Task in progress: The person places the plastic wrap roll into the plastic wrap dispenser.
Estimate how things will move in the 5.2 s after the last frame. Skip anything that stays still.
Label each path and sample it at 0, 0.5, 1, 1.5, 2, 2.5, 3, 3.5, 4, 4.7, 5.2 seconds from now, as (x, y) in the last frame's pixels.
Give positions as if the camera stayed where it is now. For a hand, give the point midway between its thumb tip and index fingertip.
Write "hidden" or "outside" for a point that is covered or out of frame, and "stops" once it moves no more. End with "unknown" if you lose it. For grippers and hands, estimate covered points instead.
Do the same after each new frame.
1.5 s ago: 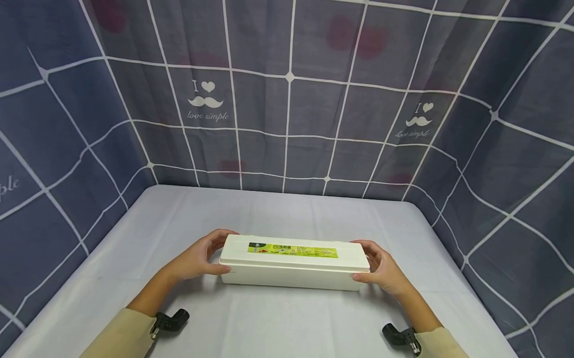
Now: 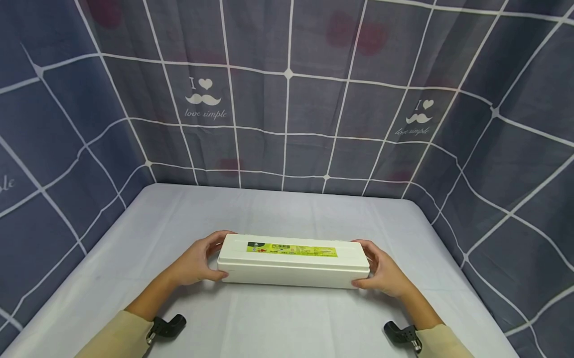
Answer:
left hand: (229, 258) (229, 258) (229, 259) (230, 255) (228, 253) (228, 253) (228, 253) (228, 253) (228, 253) (227, 252) (220, 249)

